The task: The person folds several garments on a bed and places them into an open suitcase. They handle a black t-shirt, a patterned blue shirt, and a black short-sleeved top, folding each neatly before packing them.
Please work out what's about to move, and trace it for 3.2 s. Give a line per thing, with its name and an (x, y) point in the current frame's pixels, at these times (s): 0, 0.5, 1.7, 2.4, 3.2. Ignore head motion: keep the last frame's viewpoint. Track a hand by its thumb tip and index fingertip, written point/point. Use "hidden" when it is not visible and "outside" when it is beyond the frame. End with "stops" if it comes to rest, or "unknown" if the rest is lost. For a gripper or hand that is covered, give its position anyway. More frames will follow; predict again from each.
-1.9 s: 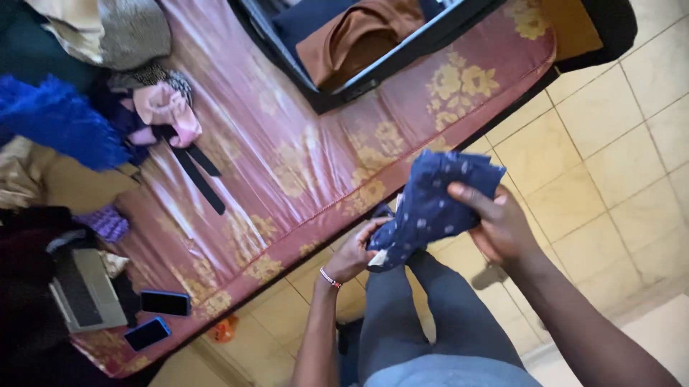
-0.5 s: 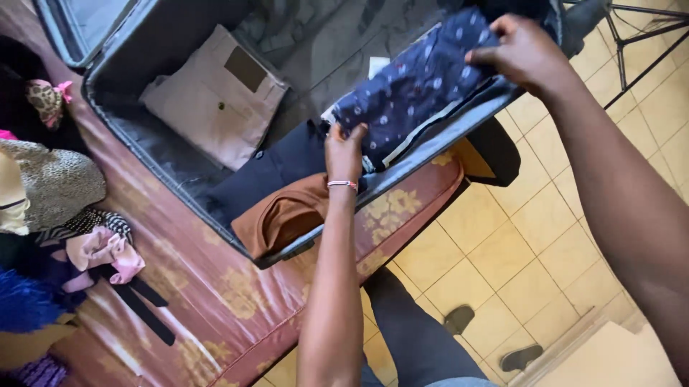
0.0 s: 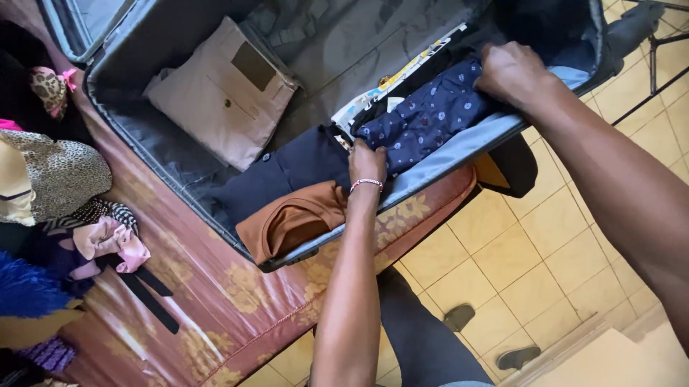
navy blue patterned shirt: (428, 116) (425, 133) stops
left hand: (381, 145)/(364, 144) (395, 204)/(376, 186) outside outside outside
right hand: (478, 83)/(490, 65) (438, 131)/(446, 107) outside (54, 373)/(59, 361) outside

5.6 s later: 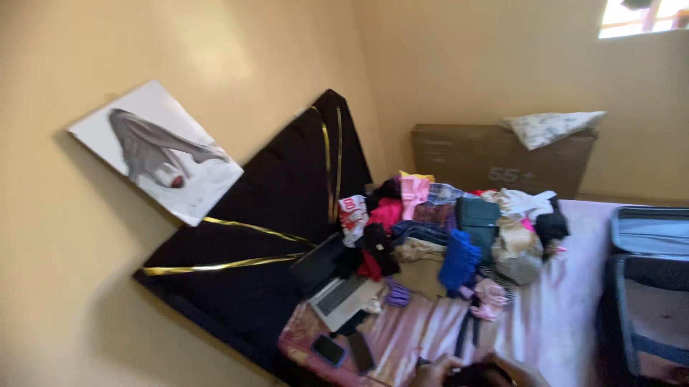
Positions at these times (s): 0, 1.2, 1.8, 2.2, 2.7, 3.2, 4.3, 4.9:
black short-sleeved top with striped hem: (479, 376) outside outside outside outside outside outside outside
left hand: (457, 379)/(459, 366) (360, 365)/(361, 356) (377, 341)/(377, 337) (380, 340)/(382, 332) (395, 355)/(394, 349) outside outside outside
right hand: (488, 369)/(483, 367) outside outside outside outside outside (516, 363)/(514, 363) outside

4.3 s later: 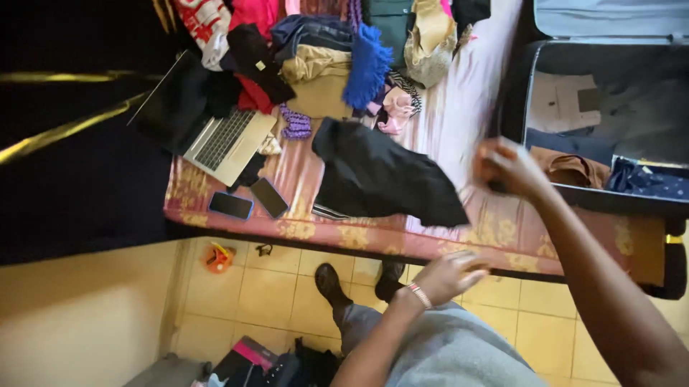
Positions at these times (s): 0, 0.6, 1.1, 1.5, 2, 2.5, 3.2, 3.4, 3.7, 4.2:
black short-sleeved top with striped hem: (385, 175) (385, 175) (408, 177) (380, 191) (417, 225) (404, 188) (388, 145) (381, 156) (381, 157) (383, 137)
left hand: (482, 276)/(487, 266) (342, 205)/(343, 204) (369, 188)/(371, 188) (332, 189)/(334, 181) (358, 202)/(354, 196) (356, 151)/(354, 146) (334, 165)/(327, 167) (321, 216)/(321, 217) (326, 215)/(327, 215) (342, 138)/(338, 128)
right hand: (482, 155)/(479, 153) (422, 241)/(426, 245) (379, 220)/(370, 220) (415, 184)/(402, 181) (473, 195)/(474, 191) (485, 161)/(491, 164) (438, 183)/(440, 185) (417, 231)/(422, 230) (411, 228)/(413, 232) (370, 154)/(374, 157)

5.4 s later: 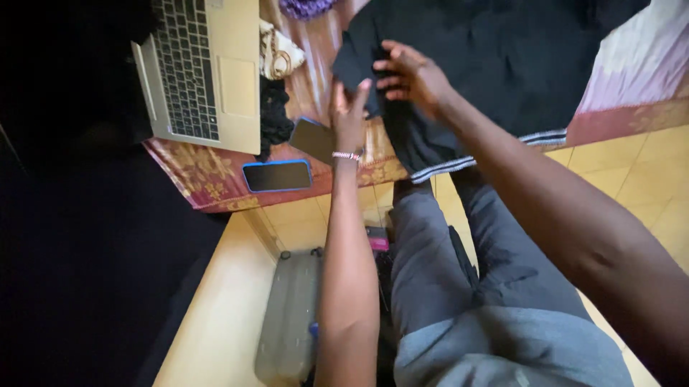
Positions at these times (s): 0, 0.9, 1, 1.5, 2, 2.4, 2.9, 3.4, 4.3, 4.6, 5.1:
black short-sleeved top with striped hem: (479, 70) (540, 60) (545, 52) (573, 32) (555, 49) (563, 67) (470, 73) (481, 73) (520, 48) (528, 39) (500, 35)
left hand: (366, 81)/(355, 68) (529, 76)/(525, 68) (577, 58)/(573, 52) outside (611, 5)/outside (480, 84)/(478, 79) (336, 71)/(329, 66) (386, 38)/(367, 49) outside outside outside
right hand: (396, 51)/(383, 43) (662, 34)/(643, 45) (671, 17)/(663, 28) outside (688, 55)/outside (614, 76)/(611, 60) (403, 180)/(407, 176) (401, 180)/(420, 190) (544, 114)/(532, 117) (609, 96)/(612, 97) (561, 118)/(579, 98)

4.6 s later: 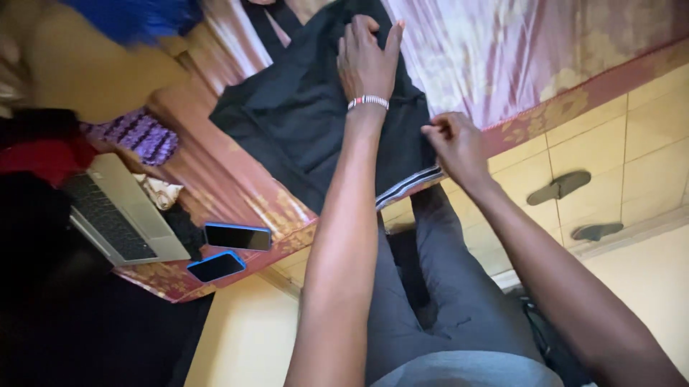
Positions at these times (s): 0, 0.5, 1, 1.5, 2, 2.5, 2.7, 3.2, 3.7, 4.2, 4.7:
black short-sleeved top with striped hem: (328, 113) (313, 113) (296, 127) (296, 114) (301, 115) (304, 129) (308, 126) (321, 123) (328, 151) (307, 158) (308, 134)
left hand: (397, 21)/(378, 30) (354, 32)/(347, 36) (303, 77)/(301, 73) (317, 60)/(314, 66) (370, 131)/(361, 125) (360, 211)/(359, 204) (337, 225)/(334, 220) (340, 218)/(337, 202) (347, 250)/(342, 242) (284, 199)/(279, 201) (241, 140)/(226, 135)
right hand: (426, 127)/(436, 123) (392, 160)/(404, 136) (379, 172)/(376, 147) (383, 184)/(368, 156) (381, 198)/(374, 179) (397, 196)/(392, 185) (392, 199)/(386, 192) (398, 196)/(382, 184) (398, 223)/(397, 214) (368, 164)/(356, 144) unknown

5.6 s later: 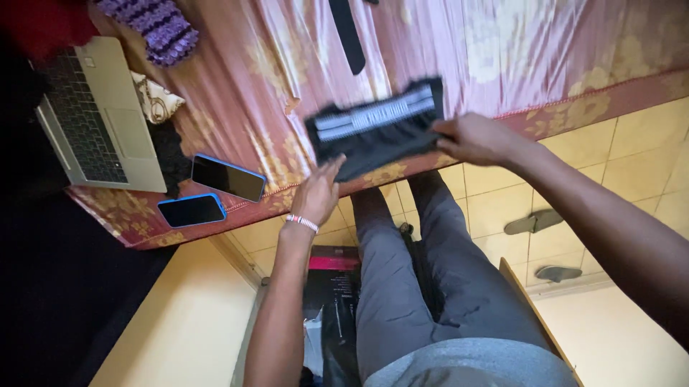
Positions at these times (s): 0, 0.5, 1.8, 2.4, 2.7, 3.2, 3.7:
black short-sleeved top with striped hem: (379, 129) (379, 128) (372, 130) (403, 157) (525, 127) outside outside
left hand: (334, 179)/(337, 150) (316, 129)/(304, 127) (338, 156)/(309, 143) (355, 172)/(347, 155) (472, 138)/(458, 117) outside outside
right hand: (439, 137)/(439, 126) (425, 97)/(431, 83) (405, 118)/(431, 103) (460, 160)/(458, 143) (585, 134)/(578, 115) outside outside

